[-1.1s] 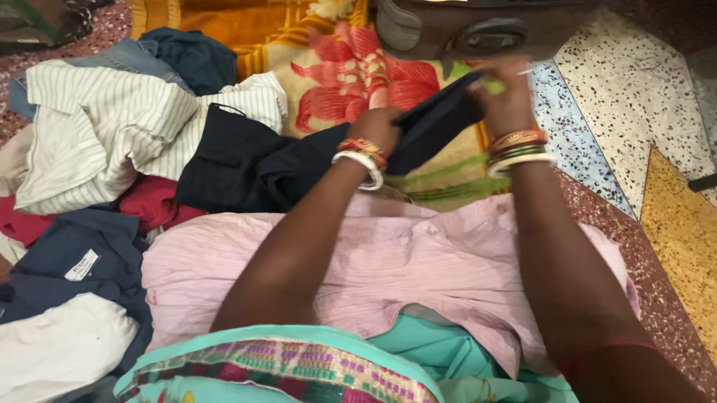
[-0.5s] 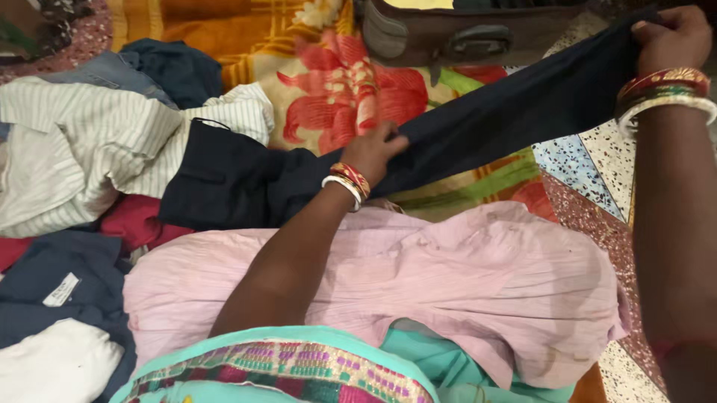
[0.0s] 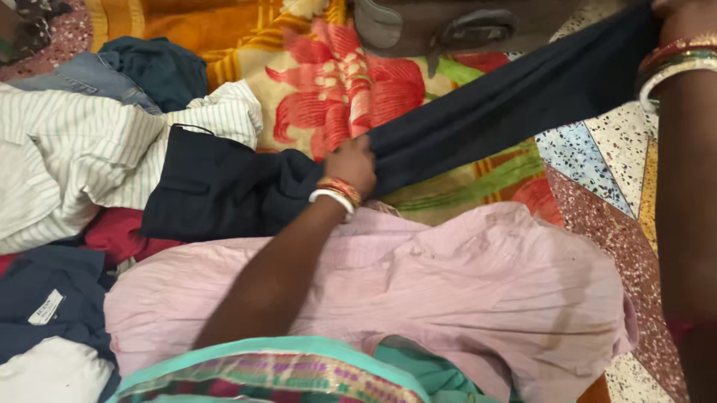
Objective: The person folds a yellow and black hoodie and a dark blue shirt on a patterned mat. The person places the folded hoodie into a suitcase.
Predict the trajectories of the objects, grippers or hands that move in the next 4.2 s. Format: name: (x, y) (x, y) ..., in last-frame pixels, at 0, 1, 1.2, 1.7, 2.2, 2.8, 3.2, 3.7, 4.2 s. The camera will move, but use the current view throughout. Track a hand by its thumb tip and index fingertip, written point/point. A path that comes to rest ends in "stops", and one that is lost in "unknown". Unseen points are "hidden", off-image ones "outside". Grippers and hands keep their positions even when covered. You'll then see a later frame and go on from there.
dark navy trousers: (387, 154) (370, 135) (372, 142) (368, 140) (373, 146) (367, 120) (337, 111) (346, 127) (351, 128)
left hand: (373, 169)/(372, 160) (341, 168)/(344, 152) (336, 173)/(340, 163) (424, 157)/(422, 122) (401, 177)/(391, 137) (252, 138)/(186, 93) (147, 57)/(115, 14) (233, 158)/(233, 133) (291, 123)/(278, 116)
right hand: (636, 41)/(654, 14) (557, 177)/(566, 160) (552, 190)/(560, 169) (448, 148)/(459, 121) (510, 169)/(529, 156) (361, 136)/(362, 120) (300, 156)/(300, 99) (347, 185)/(335, 148) (333, 174)/(330, 165)

